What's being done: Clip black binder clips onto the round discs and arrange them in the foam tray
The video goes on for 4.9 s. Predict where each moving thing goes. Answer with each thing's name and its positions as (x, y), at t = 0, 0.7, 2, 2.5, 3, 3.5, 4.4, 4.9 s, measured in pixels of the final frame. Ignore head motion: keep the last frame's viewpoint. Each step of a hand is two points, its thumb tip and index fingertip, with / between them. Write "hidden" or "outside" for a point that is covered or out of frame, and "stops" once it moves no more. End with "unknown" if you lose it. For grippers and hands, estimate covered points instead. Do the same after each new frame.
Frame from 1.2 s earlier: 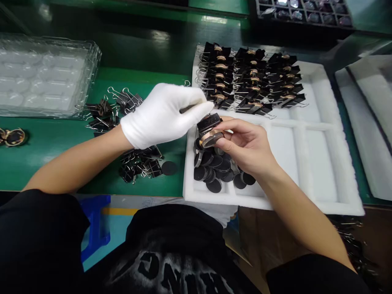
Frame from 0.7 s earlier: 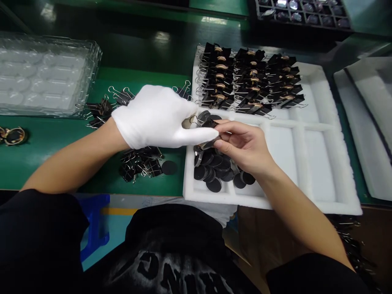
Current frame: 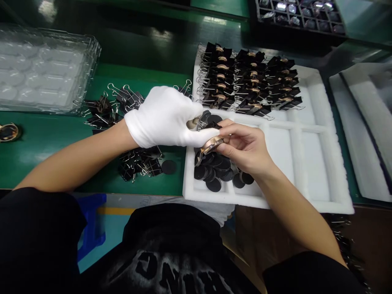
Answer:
rose-gold watch case with black disc: (213, 145) (224, 128) (230, 122) (223, 147) (220, 148) (247, 114) (236, 134) (236, 129)
black binder clip: (211, 128) (213, 120) (240, 109) (237, 135) (231, 139) (263, 113) (254, 135) (247, 134)
black binder clip: hidden hidden hidden (218, 123) (215, 129) (229, 115) (222, 126) (224, 127)
left hand: (210, 131)/(186, 128) (212, 109)/(180, 120) (185, 123)/(182, 121) (214, 113)/(202, 120) (210, 137)/(183, 137) (222, 111)/(181, 129) (226, 112)/(207, 141) (220, 129)/(224, 116)
right hand: (217, 149)/(218, 137) (225, 130)/(226, 121) (228, 126)/(230, 120) (217, 155)/(222, 138) (208, 159)/(220, 146) (248, 110)/(230, 107) (228, 137)/(240, 108) (229, 139)/(224, 124)

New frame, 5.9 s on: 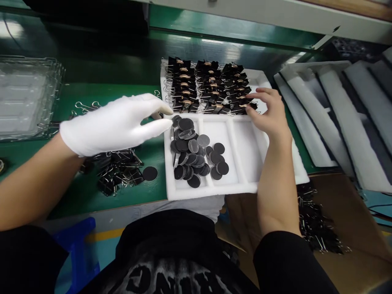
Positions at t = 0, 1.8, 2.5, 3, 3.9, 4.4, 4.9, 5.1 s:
rose-gold watch case: hidden (27, 172) (137, 119) (188, 130) (188, 123) (200, 124) (198, 124) (197, 126)
black round disc: hidden (204, 128) (194, 128) (187, 135) (189, 125) (201, 124) (199, 125) (198, 126)
black binder clip: hidden hidden hidden hidden hidden hidden (136, 139) (147, 140)
left hand: (168, 124)/(171, 116) (56, 168)/(15, 157) (146, 128)/(140, 87) (189, 124)/(191, 117) (186, 127)/(189, 112) (141, 146)/(119, 139) (128, 145)/(121, 145) (136, 138)/(126, 141)
right hand: (246, 105)/(244, 99) (205, 131)/(202, 123) (195, 130)/(195, 118) (188, 142)/(200, 124) (193, 122)/(190, 118) (198, 124)/(201, 119) (197, 125)/(201, 118) (195, 128)/(198, 119)

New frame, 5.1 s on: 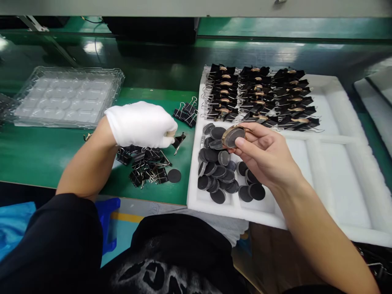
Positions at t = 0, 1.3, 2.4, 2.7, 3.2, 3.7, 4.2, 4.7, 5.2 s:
rose-gold watch case: (234, 137) (253, 134) (266, 131) (270, 122) (243, 155) (246, 153) (250, 141) (250, 160) (248, 152)
black round disc: (235, 138) (252, 135) (264, 132) (271, 125) (240, 155) (241, 152) (247, 141) (245, 159) (243, 155)
black binder clip: (178, 142) (222, 129) (242, 137) (259, 135) (252, 139) (245, 143) (238, 147) (258, 158) (257, 154)
black binder clip: hidden hidden hidden hidden (214, 135) (218, 134) (216, 132) (223, 155) (223, 149)
left hand: (169, 139)/(159, 140) (211, 139)/(187, 144) (204, 127)/(171, 134) (173, 132)/(155, 131) (208, 122)/(178, 132) (212, 148)/(187, 144) (210, 134)/(187, 141) (221, 164)/(193, 159) (223, 155)/(201, 157)
right hand: (232, 139)/(236, 130) (250, 137)/(253, 126) (255, 132)/(257, 125) (270, 117)/(267, 116) (238, 156)/(227, 148) (235, 155)/(227, 146) (244, 139)/(234, 132) (238, 167)/(238, 160) (236, 158)/(235, 153)

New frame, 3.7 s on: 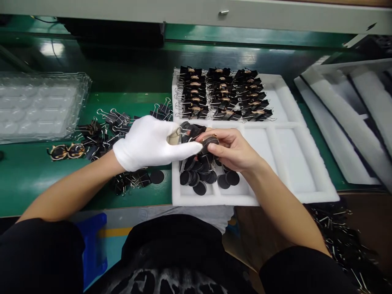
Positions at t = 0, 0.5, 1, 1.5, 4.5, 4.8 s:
rose-gold watch case: (209, 145) (213, 134) (214, 150) (214, 144) (289, 84) (267, 75)
black round disc: (211, 145) (214, 135) (216, 151) (214, 148) hidden hidden
black binder clip: (216, 137) (211, 142) (228, 149) (227, 146) hidden (273, 76)
black binder clip: (195, 132) (192, 131) (202, 151) (201, 146) hidden (260, 77)
left hand: (187, 145)/(163, 145) (183, 132)/(163, 141) (196, 158)/(171, 158) (197, 150)/(179, 155) (131, 110)/(133, 106) (45, 82)/(57, 109)
right hand: (206, 149)/(198, 141) (211, 133)/(204, 128) (211, 159)/(210, 153) (209, 151)/(207, 147) (278, 93)/(289, 82) (235, 163)/(228, 155)

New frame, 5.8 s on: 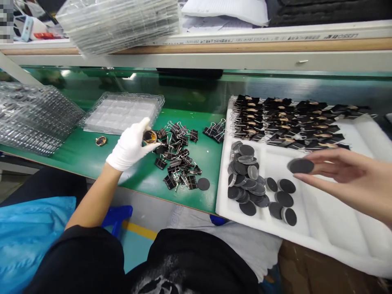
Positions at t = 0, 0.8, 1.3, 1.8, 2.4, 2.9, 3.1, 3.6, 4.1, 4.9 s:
rose-gold watch case: (149, 137) (257, 156) (269, 153) (266, 162) (271, 169) (289, 146) (278, 147) (359, 131) outside (310, 155)
black round disc: (301, 166) (257, 157) (271, 154) (268, 163) (272, 170) (290, 148) (278, 148) (358, 132) outside (306, 156)
black binder clip: hidden hidden (201, 133) (243, 134) (257, 160) (260, 140) (271, 148) (301, 168) (305, 173) (309, 135)
left hand: (158, 143)/(151, 119) (261, 162)/(284, 132) (206, 129)/(191, 130) (235, 133)/(217, 140) (259, 172)/(225, 159) (248, 148)/(228, 152) (241, 144)/(222, 150) (269, 151)/(254, 150) (288, 168)/(281, 164) (288, 141)/(262, 153)
right hand: (290, 173)/(301, 162) (259, 166)/(262, 147) (268, 151)/(264, 152) (265, 162)/(264, 158) (264, 174)/(268, 165) (285, 148)/(286, 148) (283, 146)/(286, 146) (361, 127)/(356, 129) outside/(364, 124) (307, 156)/(304, 148)

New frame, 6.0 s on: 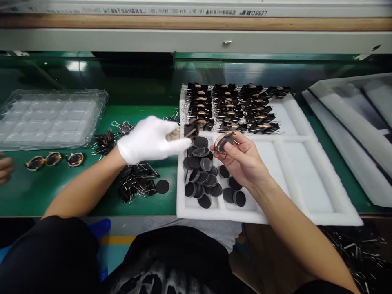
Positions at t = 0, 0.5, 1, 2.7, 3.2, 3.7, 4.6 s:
rose-gold watch case: (224, 143) (200, 146) (152, 108) hidden (144, 119) (141, 119) (139, 106)
black round disc: (226, 144) (202, 146) (152, 108) hidden (145, 120) (142, 120) (140, 108)
black binder clip: (192, 130) (138, 116) (135, 119) (137, 120) (137, 121) (131, 120) (117, 103)
left hand: (185, 139)/(165, 141) (141, 113)/(132, 122) (133, 84)/(131, 98) (132, 110)/(127, 94) (134, 110)/(128, 94) (126, 97)/(126, 90) (118, 81)/(124, 109)
right hand: (222, 143)/(224, 140) (196, 144)/(201, 141) (149, 110)/(149, 108) unknown

